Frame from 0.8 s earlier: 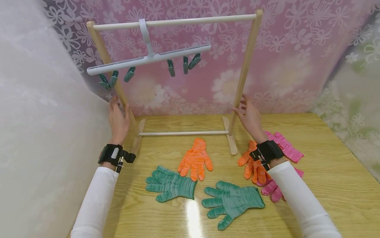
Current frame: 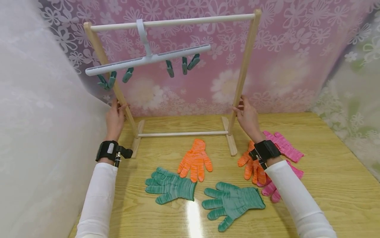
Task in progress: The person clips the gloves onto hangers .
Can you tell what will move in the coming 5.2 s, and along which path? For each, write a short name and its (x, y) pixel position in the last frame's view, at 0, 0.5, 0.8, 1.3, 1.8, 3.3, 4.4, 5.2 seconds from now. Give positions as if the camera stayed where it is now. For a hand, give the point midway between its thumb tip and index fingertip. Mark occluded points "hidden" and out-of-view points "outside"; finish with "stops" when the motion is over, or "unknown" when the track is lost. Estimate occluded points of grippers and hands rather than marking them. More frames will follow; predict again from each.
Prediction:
wooden rack with white rails: (173, 22) (182, 21) (192, 21) (211, 20) (226, 19) (230, 19) stops
gray hanger with green clips: (150, 59) (155, 59) (165, 58) (178, 58) (191, 58) (196, 59) stops
orange knit glove: (252, 163) (252, 162) (255, 162) (268, 168) (276, 172) (284, 185) stops
pink knit glove: (285, 147) (285, 147) (290, 148) (300, 148) (305, 147) (304, 153) stops
pink knit glove: (274, 188) (273, 188) (274, 188) (283, 192) (287, 195) (300, 208) stops
left hand: (127, 101) (133, 101) (140, 101) (152, 101) (160, 101) (164, 105) (156, 115) (189, 161)
right hand: (237, 101) (243, 102) (250, 102) (263, 103) (275, 105) (279, 105) (250, 88) (156, 99)

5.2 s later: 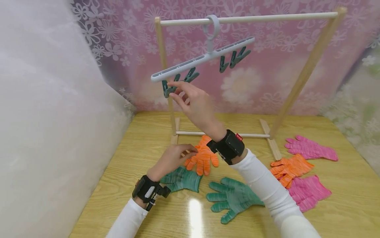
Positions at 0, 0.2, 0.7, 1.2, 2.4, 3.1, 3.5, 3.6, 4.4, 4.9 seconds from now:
green knit glove: (181, 180) (181, 180) (182, 184) (176, 188) (165, 185) (167, 154) (171, 138) (174, 136) (180, 132) (182, 128)
left hand: (198, 154) (202, 167) (202, 176) (193, 179) (179, 174) (170, 139) (171, 124) (174, 123) (177, 114) (176, 110)
right hand: (172, 91) (172, 94) (174, 96) (180, 98) (184, 95) (184, 96) (183, 96) (182, 96) (180, 92) (180, 91)

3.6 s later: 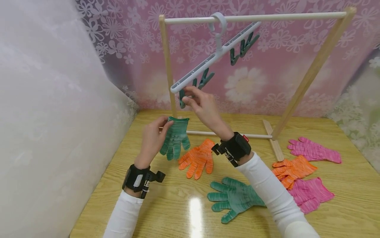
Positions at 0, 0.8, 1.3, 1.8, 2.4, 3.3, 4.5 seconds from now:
green knit glove: (176, 136) (182, 131) (184, 128) (183, 127) (182, 124) (179, 119) (176, 117)
left hand: (176, 122) (179, 113) (179, 110) (178, 107) (178, 104) (175, 104) (173, 108)
right hand: (185, 96) (183, 92) (183, 90) (184, 90) (184, 93) (201, 89) (204, 86)

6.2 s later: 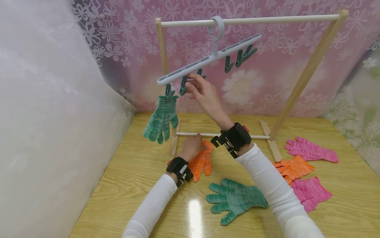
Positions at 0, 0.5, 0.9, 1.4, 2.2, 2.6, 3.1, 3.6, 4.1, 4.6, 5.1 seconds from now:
orange knit glove: (202, 159) (201, 160) (201, 154) (198, 152) (200, 136) (198, 122) (191, 120) (192, 119) (194, 115) (194, 113) (193, 110)
left hand: (206, 145) (207, 148) (208, 135) (206, 135) (205, 120) (197, 106) (190, 103) (188, 101) (188, 98) (188, 95) (188, 91)

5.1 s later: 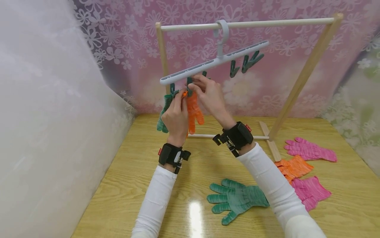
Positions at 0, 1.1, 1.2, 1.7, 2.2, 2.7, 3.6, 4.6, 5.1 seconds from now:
green knit glove: (239, 198) (239, 198) (239, 198) (239, 198) (239, 198) (239, 198) (240, 202) (209, 170) (212, 169)
left hand: (188, 92) (184, 106) (183, 110) (179, 124) (211, 130) (246, 150) (259, 202) (225, 165) (225, 151)
right hand: (193, 83) (205, 91) (206, 92) (214, 94) unknown

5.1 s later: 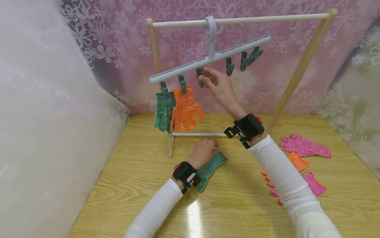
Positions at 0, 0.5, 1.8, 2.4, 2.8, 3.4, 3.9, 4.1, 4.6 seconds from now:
green knit glove: (208, 169) (208, 169) (214, 133) (205, 116) (203, 114) (204, 110) (207, 107) stops
left hand: (221, 151) (221, 154) (214, 114) (200, 95) (199, 94) (198, 91) (198, 87) (198, 89) (201, 102)
right hand: (202, 74) (203, 74) (201, 75) (199, 75) (199, 74) (200, 72) (200, 73) (201, 75) (211, 90)

